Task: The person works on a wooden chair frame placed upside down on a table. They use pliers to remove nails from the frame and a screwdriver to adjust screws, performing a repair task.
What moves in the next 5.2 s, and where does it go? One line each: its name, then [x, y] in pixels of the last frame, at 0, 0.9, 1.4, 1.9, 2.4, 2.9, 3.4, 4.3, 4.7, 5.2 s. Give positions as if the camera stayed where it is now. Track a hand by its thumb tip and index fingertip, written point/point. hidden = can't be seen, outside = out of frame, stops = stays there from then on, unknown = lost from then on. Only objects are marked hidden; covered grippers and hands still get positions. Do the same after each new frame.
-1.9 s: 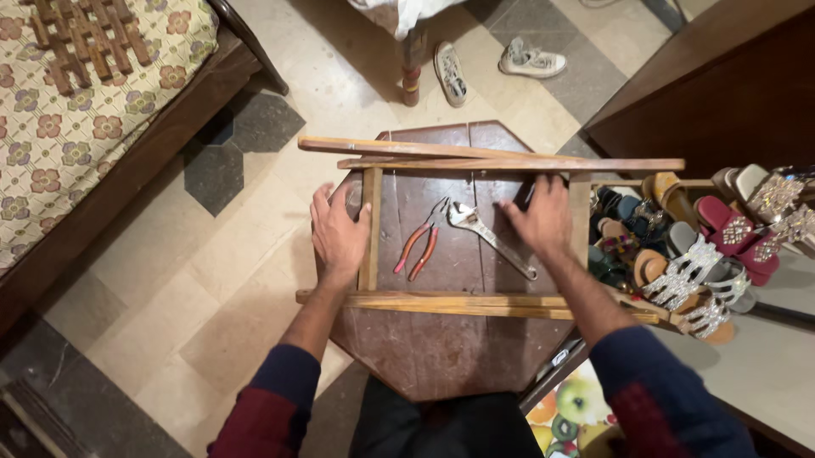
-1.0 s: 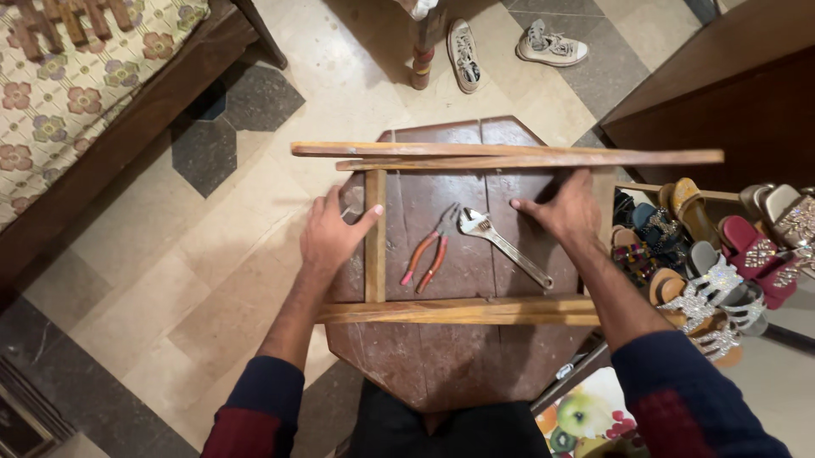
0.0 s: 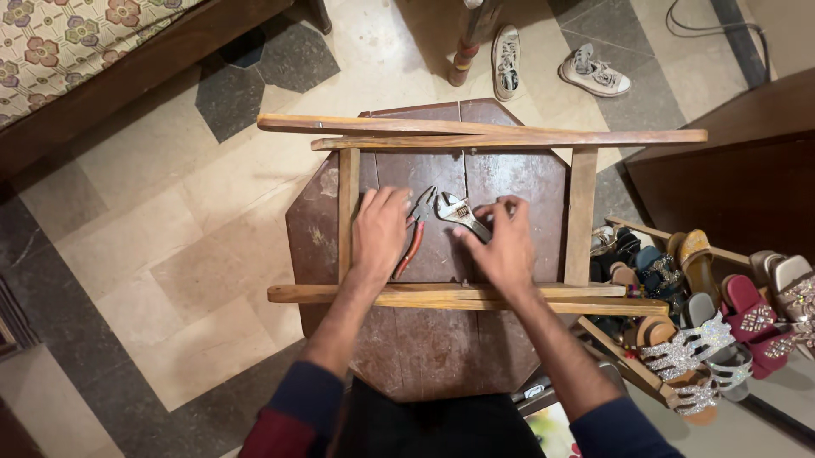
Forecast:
wooden folding chair frame: [465, 296] [465, 296] [465, 296] [463, 280] [459, 295] [455, 315] [454, 329] [452, 337] [452, 326] [441, 336]
red-handled pliers: [415, 229] [419, 216] [467, 221] [502, 239] [489, 281] [487, 303] [484, 304] [430, 287] [434, 297] [434, 297]
left hand: [404, 207]/[408, 191] [422, 225]/[406, 223] [463, 248]/[449, 235] [438, 281]/[432, 261] [439, 293]/[434, 271] [437, 315]/[426, 298] [436, 329]/[427, 309] [424, 340]/[428, 320] [425, 332]/[427, 315] [420, 337]/[424, 325]
right hand: [457, 233]/[484, 215] [472, 231]/[481, 216] [466, 239]/[456, 225] [518, 261]/[504, 237] [520, 300]/[501, 261] [510, 319]/[495, 276] [495, 311]/[492, 282] [438, 304]/[442, 266] [433, 183]/[443, 174] [400, 159]/[429, 134]

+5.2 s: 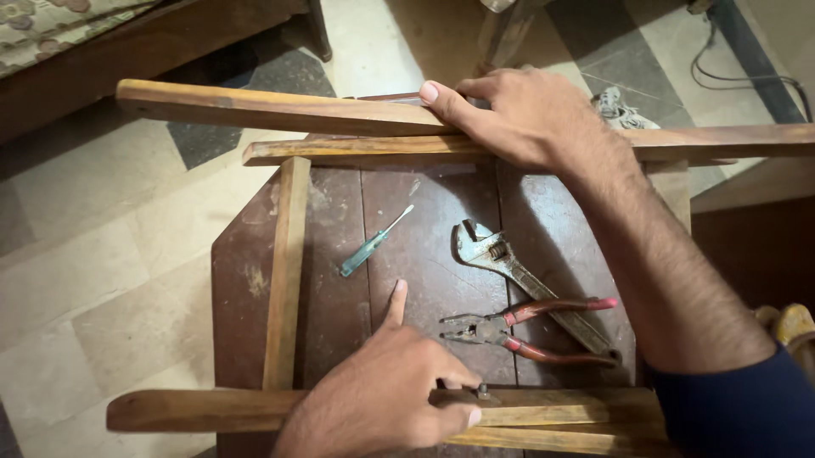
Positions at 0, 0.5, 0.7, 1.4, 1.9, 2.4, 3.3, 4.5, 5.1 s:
wooden folding chair frame: [516, 415] [483, 403] [477, 387] [452, 364] [475, 391] [483, 381] [458, 410] outside outside
left hand: [474, 415]/[475, 392] [489, 44]/[432, 45] [482, 45]/[449, 67] [476, 64]/[436, 71] [477, 56]/[437, 58] [490, 34]/[449, 32] [435, 62]/[408, 76] [357, 77]/[346, 53] [426, 339]/[390, 289]
right hand: [433, 91]/[469, 85] [462, 83]/[500, 85] [453, 65]/[489, 73] [450, 69]/[486, 82] [456, 70]/[497, 81] [468, 59]/[505, 73] [408, 94]/[463, 90] [348, 138]/[397, 105] [380, 238]/[370, 176]

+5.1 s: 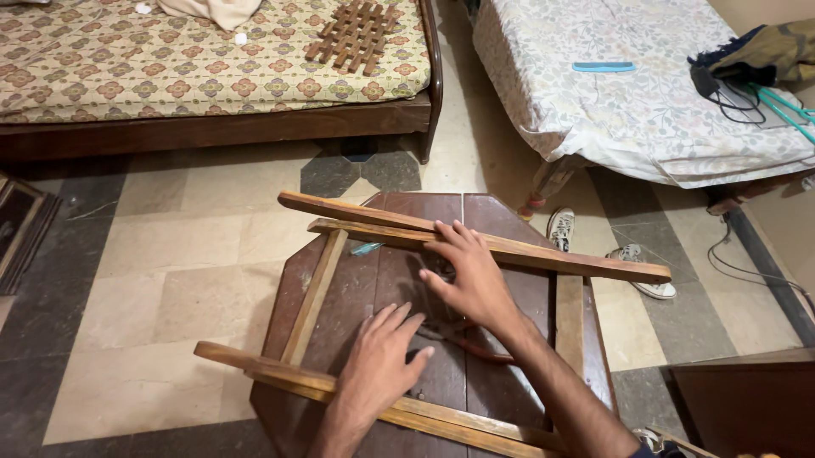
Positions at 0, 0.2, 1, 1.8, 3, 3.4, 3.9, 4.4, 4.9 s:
small teal screwdriver: [367, 248] [367, 248] hidden hidden [430, 296] [441, 356] [447, 377] [453, 362] [458, 358]
left hand: [428, 351]/[418, 313] [433, 368]/[423, 316] [397, 259]/[383, 254] [361, 186]/[356, 182] [408, 287]/[404, 276] [439, 338]/[446, 321] [443, 358]/[453, 346] [443, 349]/[451, 333] [449, 354]/[449, 329]
right hand: [424, 277]/[432, 243] [436, 307]/[438, 270] [467, 330]/[443, 295] [466, 336]/[445, 297] [456, 324]/[447, 291] [460, 349]/[462, 337] [460, 380]/[462, 360] [463, 365]/[467, 349] [474, 354]/[473, 345]

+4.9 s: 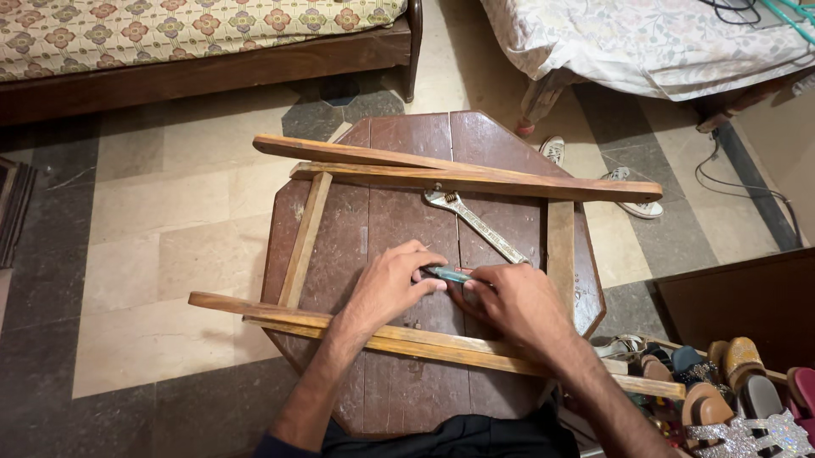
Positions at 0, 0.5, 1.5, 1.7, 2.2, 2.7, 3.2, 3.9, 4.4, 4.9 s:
wooden folding chair frame: [433, 346] [433, 346] [433, 346] [433, 346] [433, 346] [433, 346] [429, 353] [449, 319] [453, 306] [453, 307]
silver adjustable wrench: [478, 225] [478, 225] [478, 225] [460, 218] [468, 228] [468, 241] [439, 245] [441, 220] [440, 206] [436, 209]
small teal screwdriver: [452, 276] [469, 241] [444, 238] [425, 260] stops
left hand: [444, 288]/[443, 265] [441, 281]/[440, 261] [432, 272]/[431, 261] [430, 271]/[429, 258] [419, 268]/[422, 259] [401, 320]/[402, 318] [416, 384]/[416, 329] [430, 341]/[422, 299] [439, 327]/[430, 286] [440, 327]/[430, 285]
right hand: [469, 285]/[469, 279] [481, 257]/[481, 248] [469, 242]/[486, 235] [479, 236]/[489, 223] [482, 248]/[500, 226] [482, 254]/[486, 233] [455, 254]/[454, 236] [459, 227]/[452, 208] [462, 218]/[449, 198] [452, 231]/[449, 209]

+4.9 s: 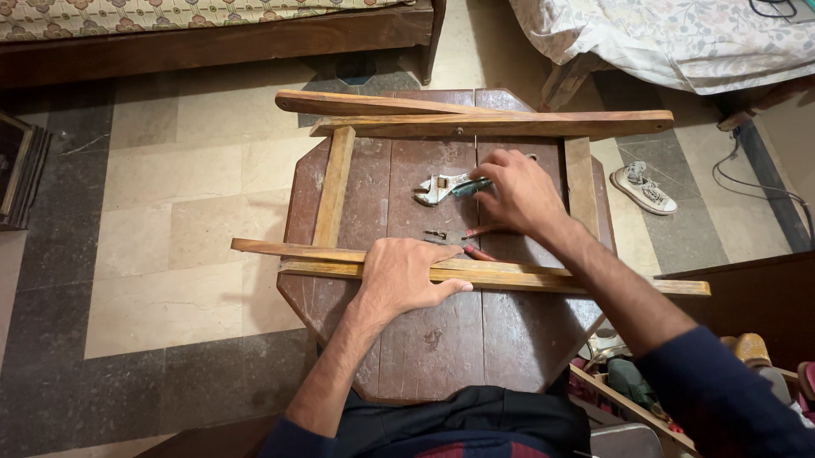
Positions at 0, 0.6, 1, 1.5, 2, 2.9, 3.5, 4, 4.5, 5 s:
wooden folding chair frame: [478, 276] [480, 273] [496, 239] [504, 225] [510, 224] [512, 219] [515, 199] stops
red-handled pliers: [471, 242] [475, 224] [582, 153] [543, 295] [524, 299] [513, 283] [535, 264] stops
silver adjustable wrench: [461, 182] [484, 166] stops
left hand: [469, 289]/[459, 251] [456, 289]/[458, 245] [480, 257]/[476, 219] [479, 252]/[481, 207] [482, 247]/[489, 202] [479, 241]/[489, 202] [491, 221]/[496, 181] stops
right hand: [478, 202]/[476, 181] [478, 239]/[489, 214] [575, 139]/[569, 139] [515, 310]/[512, 293] [502, 317]/[484, 292] [505, 289]/[486, 287] [527, 298]/[501, 258] [525, 288]/[501, 256] [530, 285]/[504, 258] [530, 278]/[509, 264]

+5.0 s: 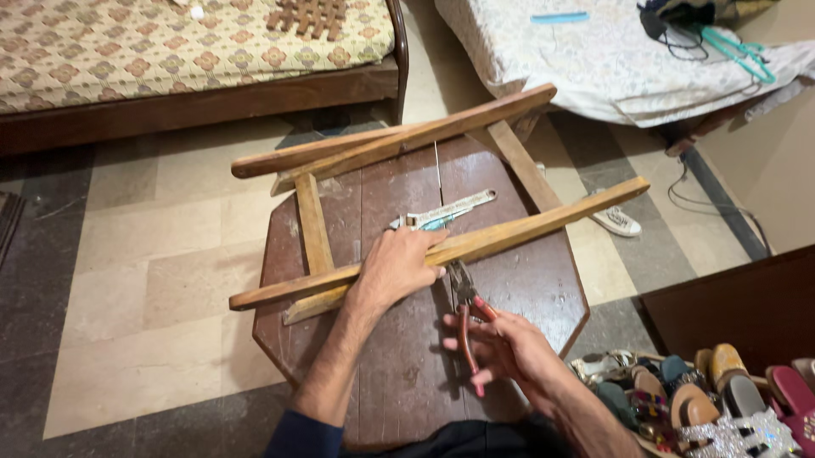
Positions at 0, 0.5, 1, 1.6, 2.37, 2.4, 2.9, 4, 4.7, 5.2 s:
red-handled pliers: [469, 312] [472, 313] [468, 314] [482, 300] [478, 320] [477, 321] [472, 311] [472, 291] [476, 293] [471, 287]
left hand: [443, 271]/[445, 233] [443, 273]/[445, 232] [443, 274]/[446, 236] [445, 270]/[447, 235] [446, 275]/[441, 267] [447, 282]/[442, 277] [472, 321]/[458, 303] [475, 293]/[457, 286] [480, 293]/[461, 291] [497, 283]/[463, 306]
right hand: [486, 322]/[467, 309] [488, 309]/[463, 314] [479, 319]/[449, 310] [485, 332]/[497, 313] [482, 340]/[459, 323] [482, 338]/[460, 322] [482, 335]/[460, 329] [479, 346]/[500, 278] [476, 339]/[491, 287] [474, 339]/[516, 261]

